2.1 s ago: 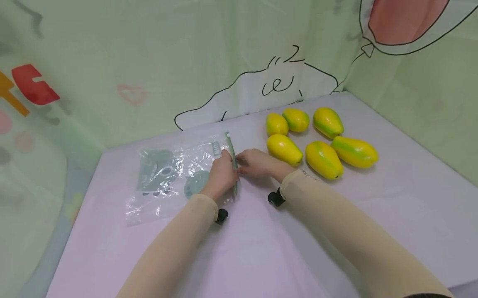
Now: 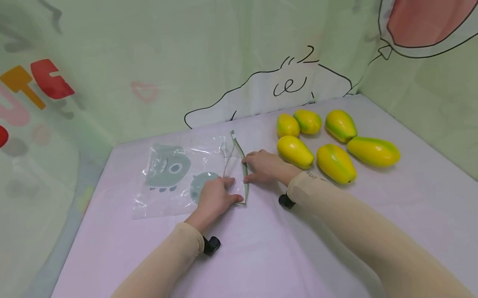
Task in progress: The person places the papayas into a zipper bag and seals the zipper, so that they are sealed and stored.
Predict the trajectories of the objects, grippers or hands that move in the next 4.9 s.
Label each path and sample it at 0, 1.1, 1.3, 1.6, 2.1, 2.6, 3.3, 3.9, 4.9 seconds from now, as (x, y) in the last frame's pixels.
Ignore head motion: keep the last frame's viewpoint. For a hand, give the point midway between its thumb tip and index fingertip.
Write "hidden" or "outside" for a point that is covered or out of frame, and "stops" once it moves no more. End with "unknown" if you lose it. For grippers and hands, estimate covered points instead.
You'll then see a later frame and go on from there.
yellow-green papaya: (373, 151) (373, 151) (373, 151) (373, 151) (373, 151) (373, 150) (366, 129) (274, 144) (246, 164)
right hand: (254, 171) (257, 165) (270, 155) (316, 134) (375, 137) (381, 149) (376, 129) (288, 141) (261, 161)

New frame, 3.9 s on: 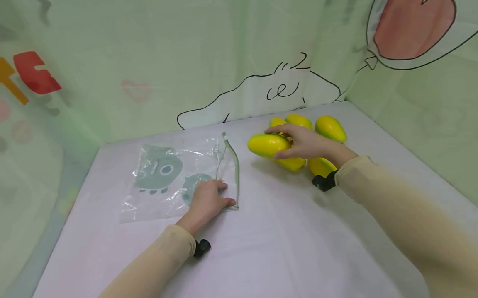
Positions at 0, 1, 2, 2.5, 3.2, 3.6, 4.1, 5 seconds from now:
yellow-green papaya: (270, 147) (241, 166) (222, 163) (193, 161) stops
yellow-green papaya: (323, 166) (323, 166) (323, 166) (323, 166) (323, 166) (323, 166) (328, 170) (323, 151)
right hand: (282, 144) (254, 163) (238, 159) (229, 161) (261, 155) (311, 134) (321, 153) (329, 134)

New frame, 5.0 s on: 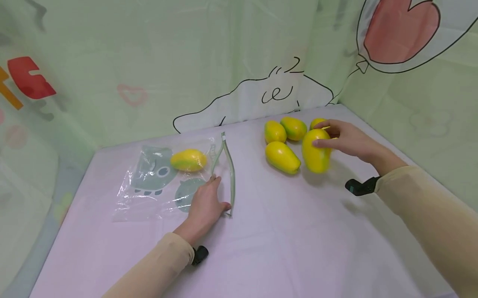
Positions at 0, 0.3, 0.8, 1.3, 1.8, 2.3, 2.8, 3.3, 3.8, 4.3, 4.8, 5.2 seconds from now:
yellow-green papaya: (317, 151) (295, 150) (262, 151) (236, 162) (223, 163) (212, 161) (195, 166) stops
yellow-green papaya: (283, 157) (283, 157) (283, 157) (283, 157) (283, 157) (283, 157) (283, 157) (283, 157) (283, 157) (284, 159) (299, 164) (304, 160)
right hand: (323, 136) (307, 134) (275, 142) (250, 154) (242, 160) (234, 158) (227, 163) (258, 150) (290, 140) (283, 148) (297, 152) (307, 148)

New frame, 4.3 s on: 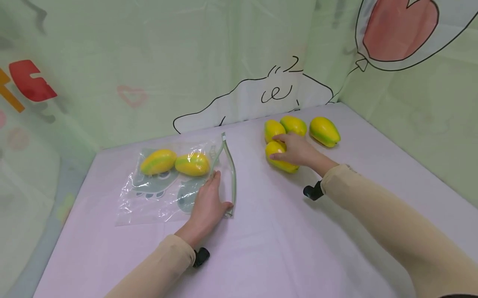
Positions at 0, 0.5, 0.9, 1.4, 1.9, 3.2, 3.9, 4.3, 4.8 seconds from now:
yellow-green papaya: (282, 156) (297, 162) (302, 158) (303, 154) (262, 162) (222, 169) (207, 168) (200, 169) (200, 169)
right hand: (283, 147) (297, 151) (307, 147) (312, 143) (278, 153) (240, 165) (233, 165) (233, 167) (275, 148)

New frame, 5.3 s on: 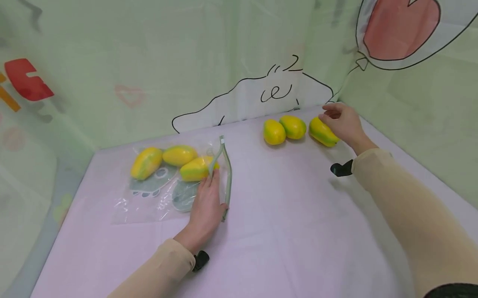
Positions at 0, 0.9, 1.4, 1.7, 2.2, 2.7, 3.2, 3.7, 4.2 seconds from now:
yellow-green papaya: (323, 132) (323, 132) (330, 135) (326, 128) (302, 131) (263, 150) (239, 160) (235, 161) (228, 166)
right hand: (330, 111) (325, 125) (332, 123) (332, 114) (315, 120) (278, 140) (260, 154) (257, 157) (248, 162)

